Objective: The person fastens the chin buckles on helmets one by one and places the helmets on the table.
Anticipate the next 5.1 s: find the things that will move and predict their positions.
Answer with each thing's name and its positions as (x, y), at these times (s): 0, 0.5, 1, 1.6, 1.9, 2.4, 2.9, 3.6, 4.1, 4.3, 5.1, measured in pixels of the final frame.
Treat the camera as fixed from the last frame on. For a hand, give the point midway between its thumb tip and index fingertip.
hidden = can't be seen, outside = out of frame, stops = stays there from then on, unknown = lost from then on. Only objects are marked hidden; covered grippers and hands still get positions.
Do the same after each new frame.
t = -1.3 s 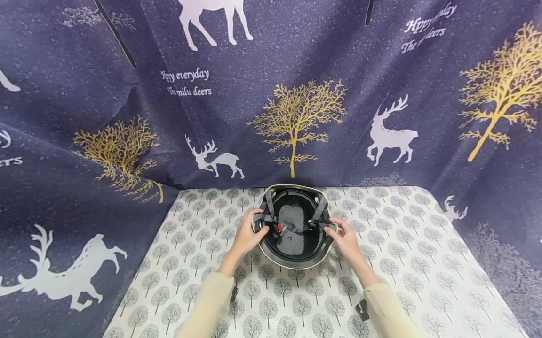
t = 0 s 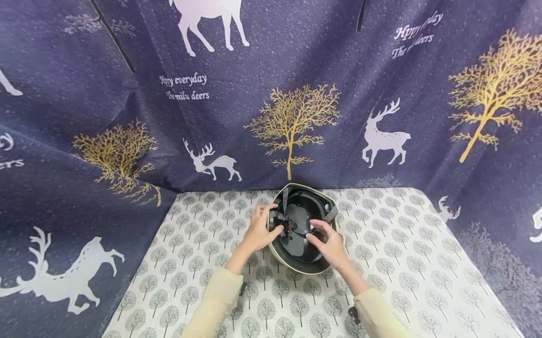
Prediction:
cream helmet with black lining: (302, 228) (308, 228) (308, 227) (307, 226) (296, 227) (285, 225) (287, 225) (289, 227) (289, 226) (288, 227) (278, 223)
left hand: (279, 217) (284, 213) (284, 212) (284, 209) (276, 205) (271, 206) (277, 204) (282, 205) (278, 207) (272, 211) (265, 208)
right hand: (308, 229) (289, 240) (278, 245) (281, 244) (278, 237) (282, 230) (291, 224) (292, 196) (292, 196) (292, 198) (298, 200)

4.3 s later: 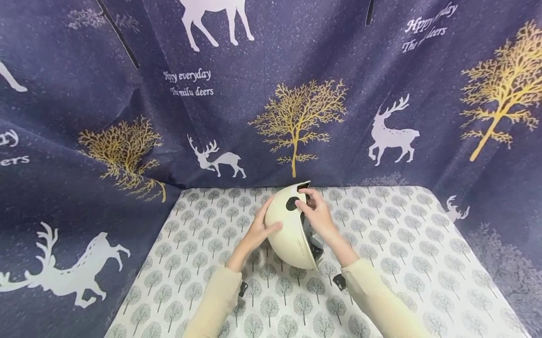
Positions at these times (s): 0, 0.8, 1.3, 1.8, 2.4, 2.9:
right hand: (296, 196) (303, 199) (308, 200) (313, 187) (300, 198) (311, 199)

